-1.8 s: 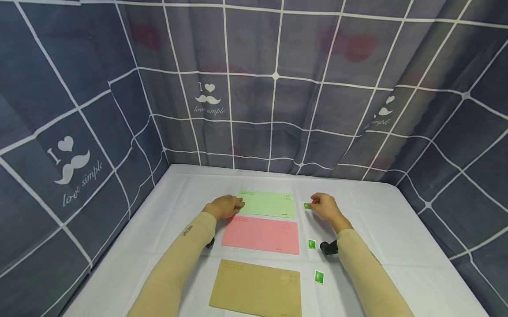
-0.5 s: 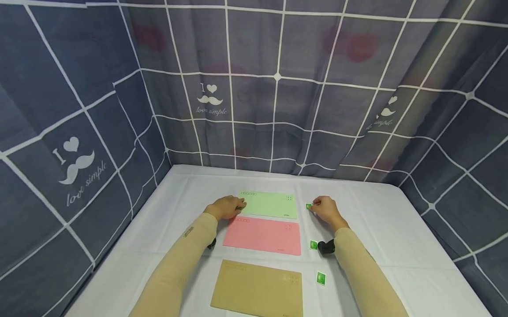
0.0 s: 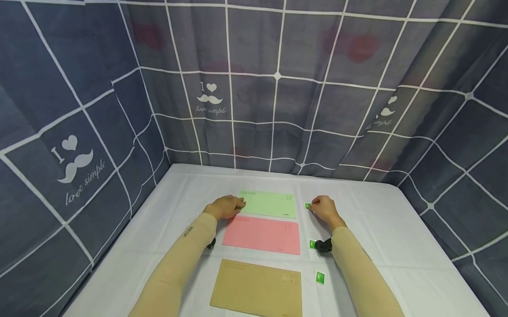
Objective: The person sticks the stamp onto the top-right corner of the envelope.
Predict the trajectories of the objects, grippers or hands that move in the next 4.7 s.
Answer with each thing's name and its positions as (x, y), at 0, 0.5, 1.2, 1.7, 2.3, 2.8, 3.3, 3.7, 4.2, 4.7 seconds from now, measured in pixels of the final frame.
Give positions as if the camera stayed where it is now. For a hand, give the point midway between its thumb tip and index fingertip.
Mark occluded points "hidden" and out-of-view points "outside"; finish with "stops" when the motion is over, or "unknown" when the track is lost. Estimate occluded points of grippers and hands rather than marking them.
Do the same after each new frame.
small green postage stamp: (308, 206) (308, 205) (308, 206) (308, 206) (308, 206) (308, 206) (309, 206) (306, 204) (302, 203) (297, 201)
right hand: (311, 208) (310, 207) (310, 208) (310, 208) (310, 207) (311, 207) (311, 206) (309, 205) (305, 203) (300, 202)

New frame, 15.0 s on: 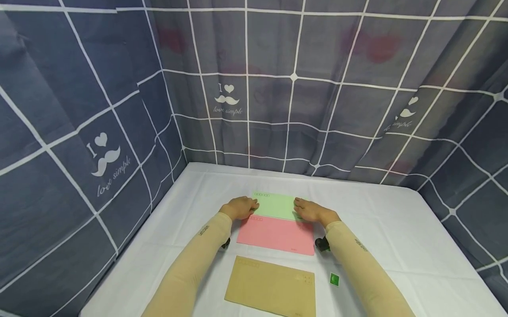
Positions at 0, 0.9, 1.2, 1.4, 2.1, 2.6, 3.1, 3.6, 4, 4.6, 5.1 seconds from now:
left hand: (255, 210) (255, 209) (255, 210) (255, 210) (254, 212) (254, 211) (253, 210) (255, 212) (253, 217) (251, 222) (251, 225)
right hand: (293, 205) (293, 206) (293, 205) (293, 204) (294, 202) (297, 203) (296, 204) (301, 204) (304, 205) (310, 207) (317, 210)

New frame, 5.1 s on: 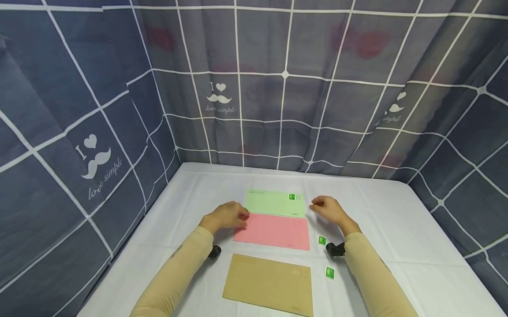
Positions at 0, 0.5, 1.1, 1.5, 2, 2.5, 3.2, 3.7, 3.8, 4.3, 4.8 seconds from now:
right hand: (311, 206) (313, 208) (311, 212) (313, 215) (315, 218) (316, 223) (319, 229) (321, 235) (322, 236) (323, 240) (323, 242)

